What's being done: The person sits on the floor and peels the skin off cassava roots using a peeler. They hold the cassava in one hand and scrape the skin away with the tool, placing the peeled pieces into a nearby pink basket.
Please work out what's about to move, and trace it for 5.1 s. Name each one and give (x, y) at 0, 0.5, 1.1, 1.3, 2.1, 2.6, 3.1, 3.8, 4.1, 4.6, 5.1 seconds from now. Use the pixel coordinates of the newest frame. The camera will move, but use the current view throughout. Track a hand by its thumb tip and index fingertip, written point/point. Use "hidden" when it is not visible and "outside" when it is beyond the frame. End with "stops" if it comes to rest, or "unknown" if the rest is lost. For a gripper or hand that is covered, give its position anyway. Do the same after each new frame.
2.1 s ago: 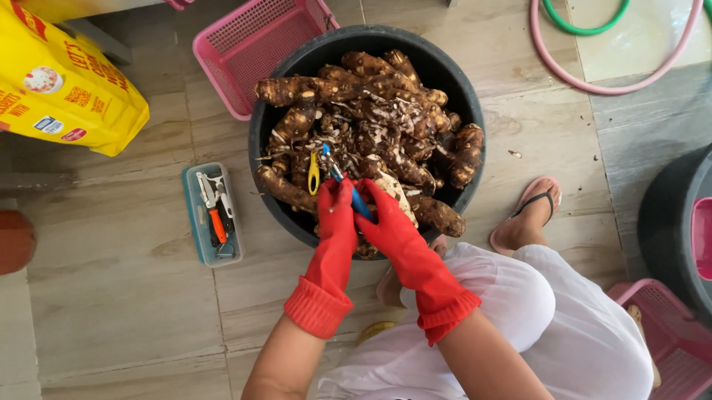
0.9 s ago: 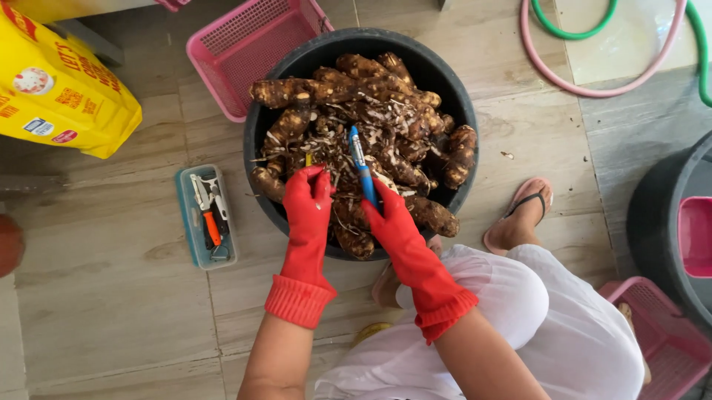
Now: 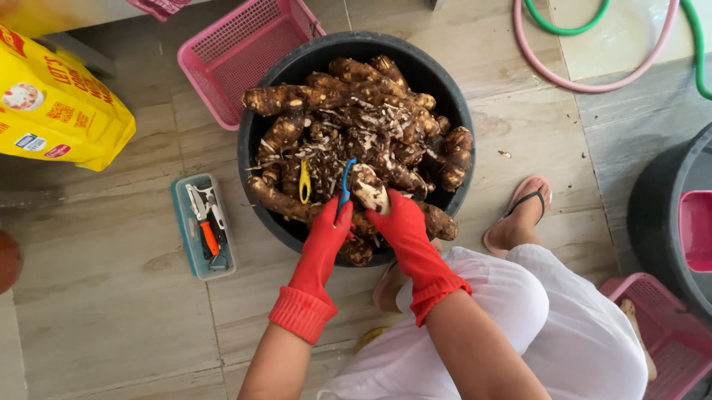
blue peeler: (344, 193) (341, 195) (315, 199) (315, 198) (318, 192) (321, 194) (324, 196) (328, 200) (328, 192) (337, 203) (330, 206)
partly peeled cassava root: (370, 192) (363, 198) (352, 208) (351, 208) (357, 205) (358, 203) (354, 204) (355, 206) (357, 200) (358, 204) (357, 206)
left hand: (351, 204)/(344, 200) (341, 213)/(336, 198) (314, 218)/(313, 205) (315, 211)/(311, 201) (318, 206)/(316, 199) (325, 211)/(320, 200) (325, 215)/(323, 193) (329, 223)/(326, 197) (331, 209)/(326, 192) (339, 229)/(333, 203) (336, 225)/(326, 199)
right hand: (369, 215)/(388, 194) (355, 213)/(365, 202) (348, 224)/(363, 207) (351, 245)/(369, 209) (354, 227)/(367, 204) (357, 226)/(369, 210) (353, 219)/(361, 212) (357, 210)/(362, 213) (361, 207)/(366, 211) (361, 203)/(364, 215) (363, 205)/(364, 219)

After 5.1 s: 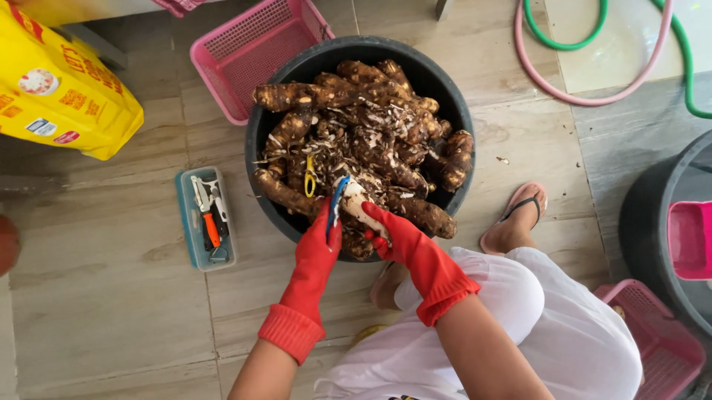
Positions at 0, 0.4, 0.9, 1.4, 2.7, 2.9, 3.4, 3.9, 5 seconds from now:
blue peeler: (335, 204) (323, 195) (317, 186) (326, 177) (327, 174) (336, 177) (322, 187) (325, 194) (322, 198)
left hand: (340, 224)/(330, 198) (330, 213)/(322, 203) (325, 198)/(319, 192) (336, 190)/(331, 184) (335, 178)/(339, 182) (348, 189)/(341, 184) (324, 203)/(320, 194) (328, 212)/(326, 201) (325, 212)/(330, 211)
right hand: (367, 204)/(367, 219) (370, 199)/(370, 218) (367, 197)/(368, 217) (349, 220)/(365, 197) (357, 204)/(361, 211) (342, 223)/(364, 189) (350, 232)/(370, 197) (357, 228)/(370, 191) (357, 224)/(364, 210)

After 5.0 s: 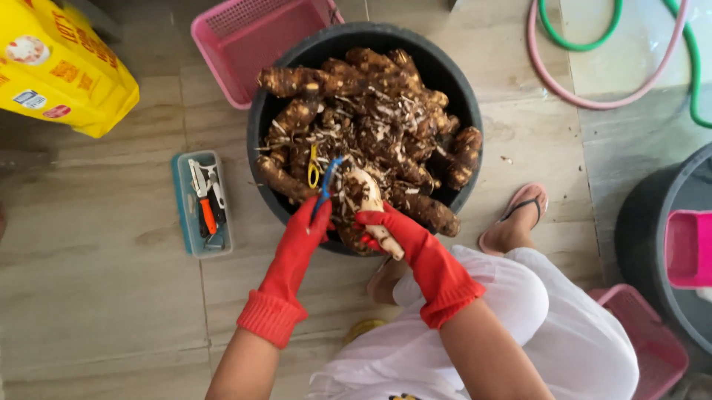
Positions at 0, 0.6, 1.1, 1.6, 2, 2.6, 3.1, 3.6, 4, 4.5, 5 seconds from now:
blue peeler: (325, 190) (346, 215) (328, 185) (324, 191) (350, 202) (365, 237) (368, 226) (375, 231) (371, 239) (372, 229) (366, 189)
partly peeled cassava root: (369, 206) (373, 199) (371, 203) (370, 206) (377, 204) (380, 205) (388, 201) (385, 202) (386, 199) (389, 201) (387, 180)
left hand: (328, 204)/(332, 204) (353, 229)/(356, 205) (341, 200)/(334, 185) (332, 201)/(327, 189) (355, 208)/(350, 190) (359, 237)/(355, 212) (364, 226)/(364, 202) (364, 235)/(367, 212) (365, 239)/(367, 217) (366, 232)/(365, 210) (330, 164)/(313, 144)
right hand: (358, 218)/(365, 203) (365, 226)/(364, 218) (355, 226)/(364, 214) (364, 234)/(361, 234) (365, 219)/(366, 217) (397, 181)/(370, 217) (405, 177)/(386, 214) (405, 177)/(381, 215) (406, 171)/(379, 207) (404, 180)/(364, 197) (401, 178)/(384, 188)

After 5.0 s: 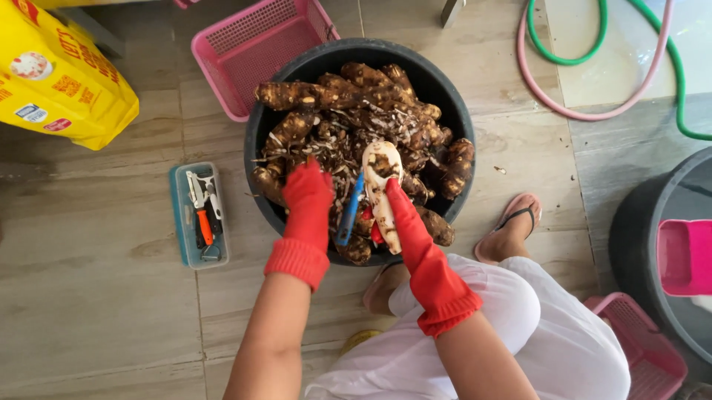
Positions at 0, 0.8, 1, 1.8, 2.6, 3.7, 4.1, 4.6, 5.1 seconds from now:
yellow-handled peeler: (311, 172) (311, 174) (304, 165) (354, 170) (357, 171) (352, 189) (344, 196) (351, 208) (359, 204)
partly peeled cassava root: (383, 191) (386, 179) (389, 173) (384, 190) (384, 205) (376, 204) stops
left hand: (329, 177)/(312, 158) (310, 197)/(299, 176) (304, 202)/(292, 170) (368, 179)/(364, 170) (354, 180)/(346, 170) (353, 206)/(346, 189) (341, 198)/(354, 179) (328, 217)/(344, 201) (345, 218)/(346, 204)
right hand: (396, 189)/(380, 199) (383, 212)/(398, 176) (373, 205)/(382, 179) (369, 203)/(373, 185) (366, 217)/(374, 182) (364, 216)/(365, 187) (364, 204)/(372, 179) (370, 214)/(369, 178) (360, 213)/(369, 186)

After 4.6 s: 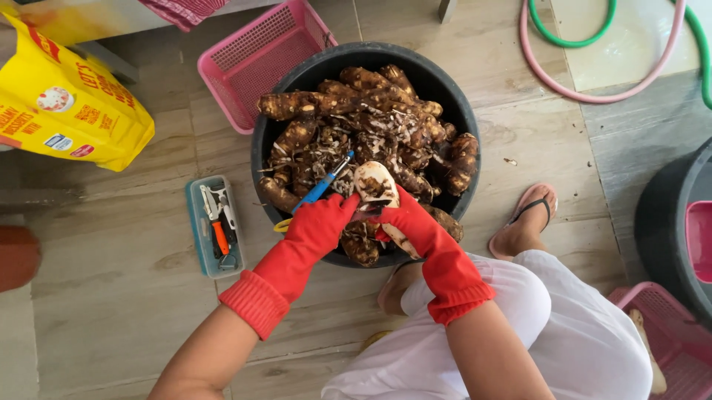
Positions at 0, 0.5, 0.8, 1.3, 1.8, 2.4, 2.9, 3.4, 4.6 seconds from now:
left hand: (335, 220)/(350, 203) (353, 220)/(354, 205) (353, 210)/(359, 201) (330, 215)/(348, 198) (322, 220)/(344, 200) (347, 225)/(352, 210) (334, 223)/(348, 201) (350, 209)/(343, 214) (341, 230)/(350, 197)
right hand: (373, 216)/(372, 179) (364, 215)/(372, 187) (361, 210)/(371, 182) (360, 216)/(375, 181) (357, 218)/(372, 182) (357, 215)/(373, 183) (356, 215)/(370, 182) (356, 216)/(370, 183) (362, 208)/(370, 189)

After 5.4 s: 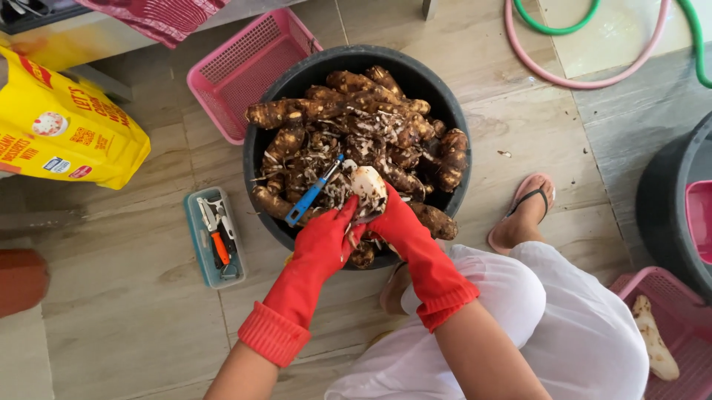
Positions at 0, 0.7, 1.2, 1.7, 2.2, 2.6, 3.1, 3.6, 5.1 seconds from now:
yellow-handled peeler: (355, 222) (354, 219) (322, 230) (337, 215) (338, 212) (326, 201) (348, 229) (348, 234) (298, 210)
partly peeled cassava root: (370, 192) (363, 195) (356, 200) (357, 206) (356, 204) (354, 209) (360, 202) (358, 201) (337, 215)
left hand: (359, 230)/(356, 199) (364, 224)/(342, 185) (326, 189)/(334, 178) (348, 218)/(332, 185) (352, 218)/(330, 184) (343, 201)/(335, 182) (362, 233)/(343, 195) (357, 245)/(350, 205) (312, 187)/(316, 187)
right hand: (349, 226)/(371, 178) (361, 224)/(379, 179) (355, 231)/(366, 185) (360, 235)/(371, 202) (361, 234)/(370, 192) (362, 243)/(367, 196) (352, 236)/(360, 194) (360, 242)/(375, 206) (350, 238)/(348, 206)

